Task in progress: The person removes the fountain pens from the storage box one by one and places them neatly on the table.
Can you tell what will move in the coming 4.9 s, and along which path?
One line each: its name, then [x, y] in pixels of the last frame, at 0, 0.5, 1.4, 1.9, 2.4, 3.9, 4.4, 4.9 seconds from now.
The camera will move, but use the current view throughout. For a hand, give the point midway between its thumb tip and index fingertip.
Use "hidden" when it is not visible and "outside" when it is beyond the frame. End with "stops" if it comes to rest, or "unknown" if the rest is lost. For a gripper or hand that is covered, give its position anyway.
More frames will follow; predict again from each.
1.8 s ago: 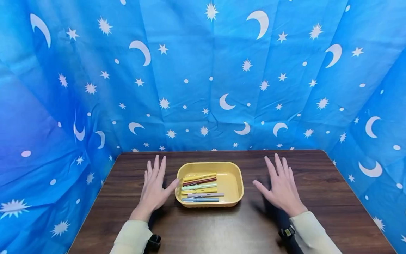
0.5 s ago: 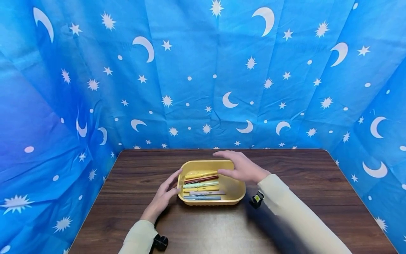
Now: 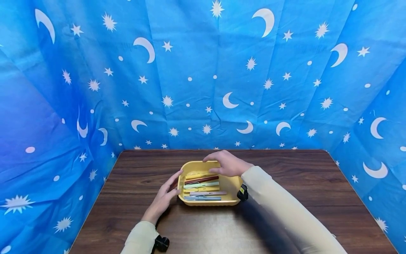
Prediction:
right hand: [197, 166] [195, 171] [198, 172] [200, 173] [202, 174] [203, 179] [199, 176] [201, 175]

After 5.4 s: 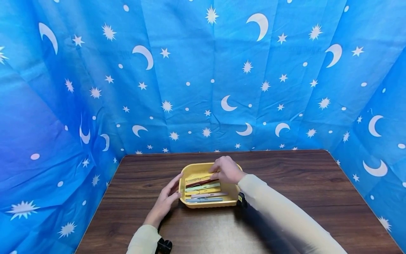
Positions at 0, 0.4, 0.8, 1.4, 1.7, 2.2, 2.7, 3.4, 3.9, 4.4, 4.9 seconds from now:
yellow fountain pen: [202, 176] [204, 173] [215, 169] [237, 159] [253, 159] [264, 168] [264, 172] stops
right hand: [200, 174] [204, 171] [214, 167] [235, 160] [251, 159] [261, 167] [260, 170] stops

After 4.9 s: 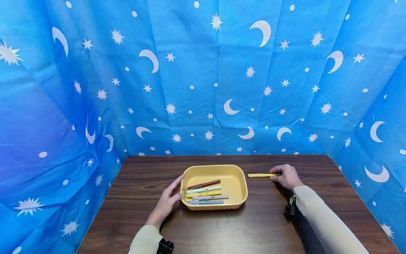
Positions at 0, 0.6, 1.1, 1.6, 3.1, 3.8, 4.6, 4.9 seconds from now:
right hand: [260, 174] [261, 173] [260, 166] [243, 157] [199, 163] [199, 171] [199, 175] [199, 180]

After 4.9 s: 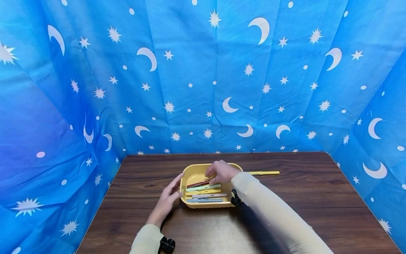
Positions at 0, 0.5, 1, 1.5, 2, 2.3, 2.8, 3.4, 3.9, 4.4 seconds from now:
dark red fountain pen: [203, 183] [203, 184] [203, 184] [204, 184] [204, 183] [204, 182] [203, 177] [222, 166] [243, 163] [258, 167]
right hand: [198, 179] [199, 181] [199, 182] [200, 184] [200, 182] [199, 180] [200, 174] [218, 166] [237, 163] [252, 167]

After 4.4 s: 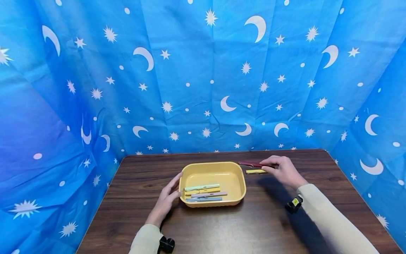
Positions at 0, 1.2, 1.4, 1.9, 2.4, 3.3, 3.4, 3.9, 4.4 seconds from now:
dark red fountain pen: [256, 165] [262, 180] stops
right hand: [250, 165] [258, 178] [258, 179] [259, 179] [258, 178] [259, 177] [259, 177] [260, 176] [262, 164]

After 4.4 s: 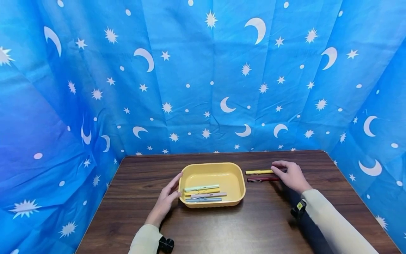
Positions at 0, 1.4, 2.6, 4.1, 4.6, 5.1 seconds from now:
right hand: [262, 165] [220, 154] [192, 162] [197, 187] stops

